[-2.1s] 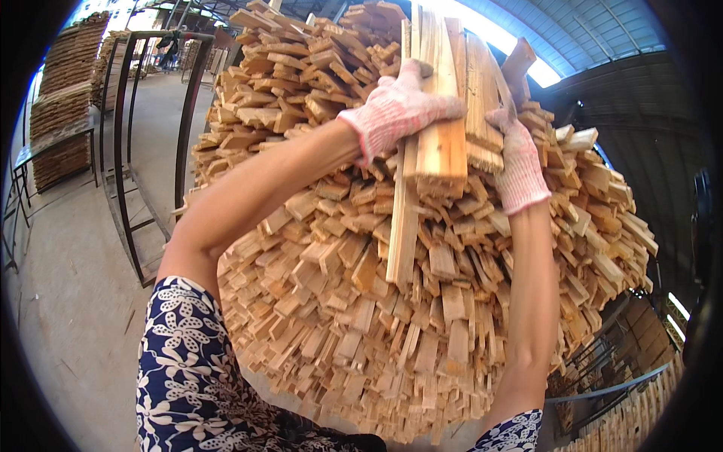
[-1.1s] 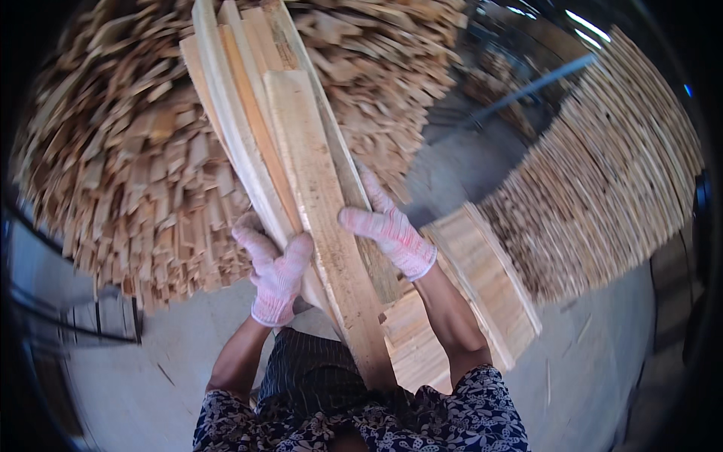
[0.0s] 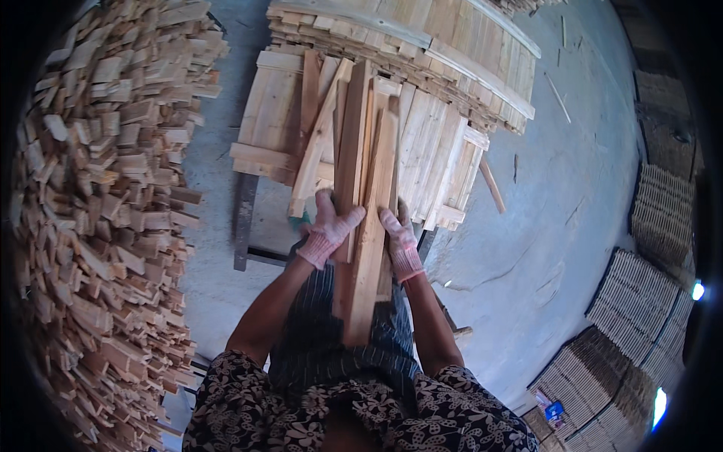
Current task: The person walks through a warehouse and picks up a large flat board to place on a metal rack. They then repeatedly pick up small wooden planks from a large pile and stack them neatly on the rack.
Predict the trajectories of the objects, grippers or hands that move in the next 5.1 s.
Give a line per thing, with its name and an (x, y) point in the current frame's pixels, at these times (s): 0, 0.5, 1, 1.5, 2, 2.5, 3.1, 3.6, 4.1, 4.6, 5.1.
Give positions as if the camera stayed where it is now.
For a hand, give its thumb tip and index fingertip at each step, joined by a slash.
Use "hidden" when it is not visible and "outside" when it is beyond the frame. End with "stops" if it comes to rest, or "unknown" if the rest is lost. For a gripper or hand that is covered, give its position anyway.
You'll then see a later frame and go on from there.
bundle of wooden planks: (367, 192) (388, 155) (370, 149) (368, 143) (354, 134) (346, 132) (344, 135) (352, 137) (354, 141) (356, 136) (351, 134)
small bunch of wooden planks: hidden (403, 159) (403, 159) (397, 155) (437, 178) (468, 181) (472, 180) (464, 185) (416, 164) (483, 192) (465, 174)
left hand: (358, 211)/(333, 194) (367, 181)/(351, 165) (361, 174)/(334, 157) (378, 148)/(344, 131) (366, 148)/(336, 131) (354, 146)/(329, 128) (356, 145)/(327, 127) (362, 148)/(334, 129) (363, 147)/(333, 128) (366, 144)/(341, 126) (360, 146)/(331, 130)
right hand: (383, 212)/(393, 197) (412, 191)/(420, 193) (457, 216)/(460, 211) (375, 172)/(393, 169) (420, 206)/(427, 208) (452, 207)/(467, 200) (463, 185)/(483, 175) (455, 189)/(476, 181) (400, 166)/(423, 150) (482, 182)/(495, 173) (401, 152)/(409, 138)

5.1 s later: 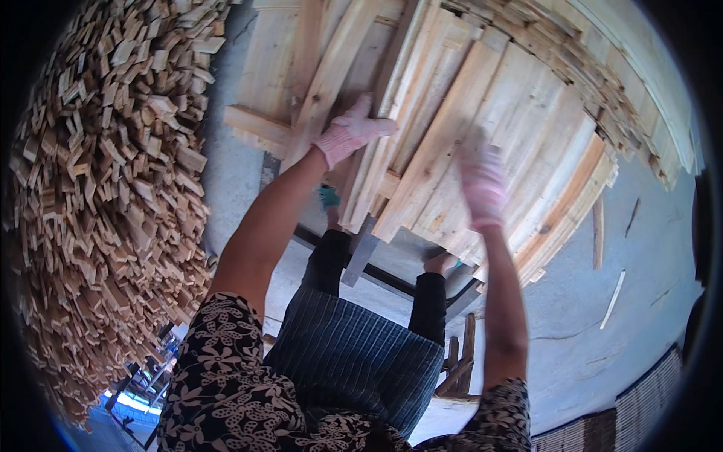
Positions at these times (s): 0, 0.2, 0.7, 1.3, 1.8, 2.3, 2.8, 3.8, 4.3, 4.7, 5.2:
bundle of wooden planks: (390, 107) (388, 116) (376, 102) (384, 86) (370, 100) (361, 88) (365, 87) (448, 278) (441, 292) (460, 243) (460, 235)
tan wooden plank: (441, 136) (438, 141) (396, 111) (515, 182) (526, 219) (577, 246) (582, 230) (570, 232) (577, 223) stops
long pale wooden plank: (328, 79) (328, 79) (328, 79) (328, 79) (328, 79) (328, 79) (328, 79) (328, 79) (328, 79) (328, 79) (307, 84)
left hand: (395, 129)/(365, 97) (391, 116)/(377, 101) (390, 117)/(365, 101) (394, 123)/(364, 102) (381, 114)/(349, 93) (371, 98)/(339, 82) (376, 93)/(338, 76) (444, 275)/(451, 270) (451, 302)/(458, 294) (400, 254)/(391, 228) (316, 128)/(287, 105)
right hand: (466, 151)/(486, 130) (423, 143)/(453, 120) (388, 121)/(428, 92) (499, 195)/(530, 173) (509, 215)/(541, 188) (564, 241)/(589, 227) (578, 220)/(593, 214) (570, 210)/(590, 202) (488, 290)/(497, 259) (487, 259)/(477, 244) (477, 261)/(476, 237)

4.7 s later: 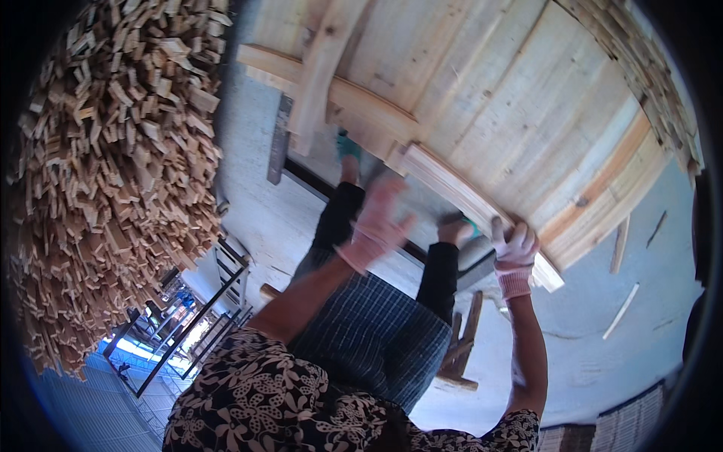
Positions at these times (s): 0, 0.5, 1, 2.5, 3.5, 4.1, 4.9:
long pale wooden plank: (320, 62) (323, 20) (330, 92) (333, 4) hidden hidden hidden
orange-brown wooden plank: hidden outside (299, 82) (552, 38) (598, 72) (598, 72) hidden
left hand: (411, 215)/(403, 184) (328, 69)/(299, 46) (341, 157)/(358, 130) (350, 41)/(322, 7) (161, 141)/(181, 103) (112, 101)/(144, 82) unknown
right hand: (507, 236)/(499, 217) (496, 236)/(498, 209) (363, 62)/(388, 52) (574, 74)/(555, 35) unknown

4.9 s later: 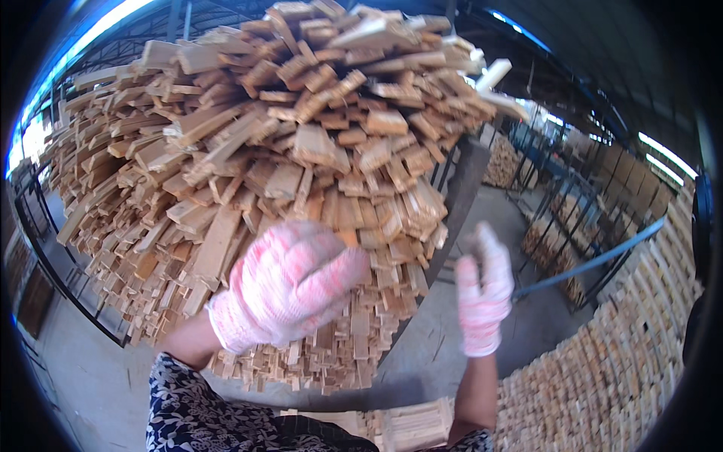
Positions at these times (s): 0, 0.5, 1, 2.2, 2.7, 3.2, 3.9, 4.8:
bundle of wide wooden planks: (395, 56) (343, 30) (398, 48) (395, 33) (398, 63) (434, 51) (386, 41) (392, 71)
left hand: (335, 294)/(360, 259) (295, 26)/outside (338, 35)/(351, 9) (344, 27)/(356, 5) (369, 34)/(358, 28) (379, 48)/(403, 5) outside/(326, 32) (339, 6)/(346, 34)
right hand: (463, 259)/(482, 228) (392, 65)/(388, 6) (385, 36)/(382, 15) (393, 48)/(402, 9) (437, 85)/(434, 50) (531, 60)/(509, 45) (454, 24)/(417, 39) (452, 39)/(425, 40)

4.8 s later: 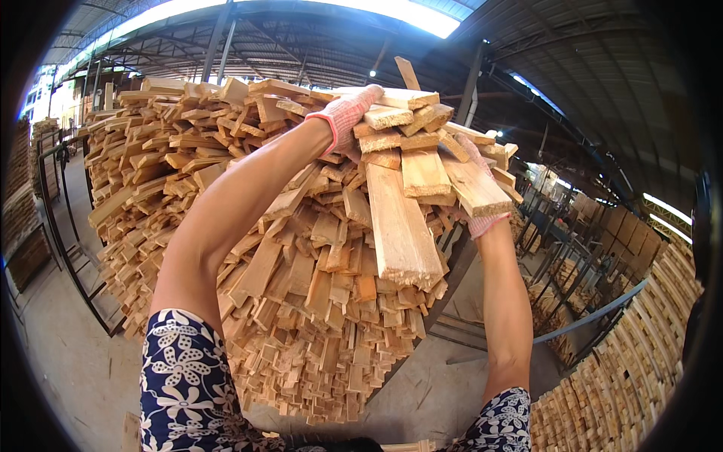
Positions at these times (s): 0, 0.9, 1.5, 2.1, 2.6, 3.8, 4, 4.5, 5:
bundle of wide wooden planks: (418, 158) (415, 221) (441, 223) (435, 232) (441, 234) (401, 322) (397, 364) outside outside
left hand: (385, 93)/(385, 114) (384, 158)/(343, 157) (401, 155)/(388, 162) (388, 175)/(395, 175) (403, 183)/(403, 181) (331, 305)/(352, 298) (340, 388)/(349, 369) outside outside
right hand: (465, 141)/(445, 135) (477, 201)/(448, 191) (508, 172)/(466, 168) (523, 210)/(482, 196) (545, 197)/(520, 191) (481, 297)/(453, 290) (465, 364)/(438, 358) outside outside

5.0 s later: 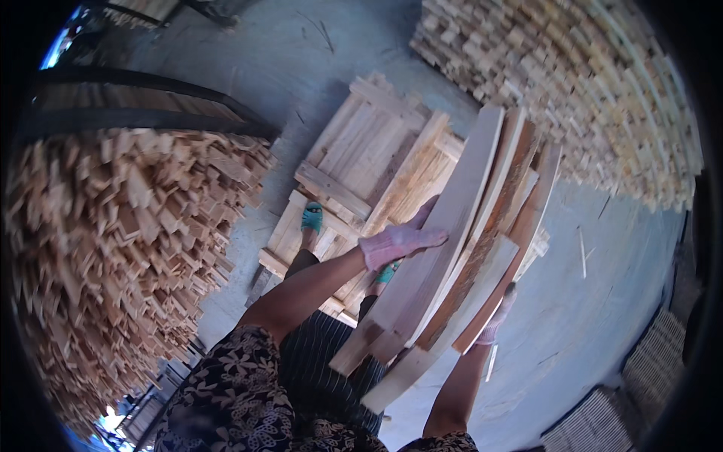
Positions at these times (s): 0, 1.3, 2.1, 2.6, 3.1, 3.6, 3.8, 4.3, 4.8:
bundle of wide wooden planks: (469, 249) (446, 207) (456, 204) (456, 204) (456, 204) (456, 204) (457, 222) (479, 247) (481, 249)
white wooden plank: hidden (379, 162) (334, 125) (355, 136) (346, 124) (335, 125) stops
orange-streaked wooden plank: hidden (406, 165) (384, 150) (384, 157) (366, 149) (346, 137) stops
bark-edged wooden plank: hidden hidden (417, 165) (412, 172) (391, 144) (360, 145) stops
left hand: (452, 238)/(435, 202) (387, 187)/(375, 141) (342, 128)/(338, 107) (362, 146)/(367, 121) (345, 125)/(337, 113) (402, 178)/(400, 152) (444, 209)/(433, 194) (476, 248)/(466, 236) (464, 256)/(461, 246)
right hand: (516, 286)/(495, 260) (478, 271)/(496, 273) (355, 175)/(391, 166) (403, 185)/(430, 176) (373, 163)/(390, 149) (462, 225)/(494, 225) (464, 236)/(482, 243) (470, 286)/(463, 282) (500, 268)/(505, 260)

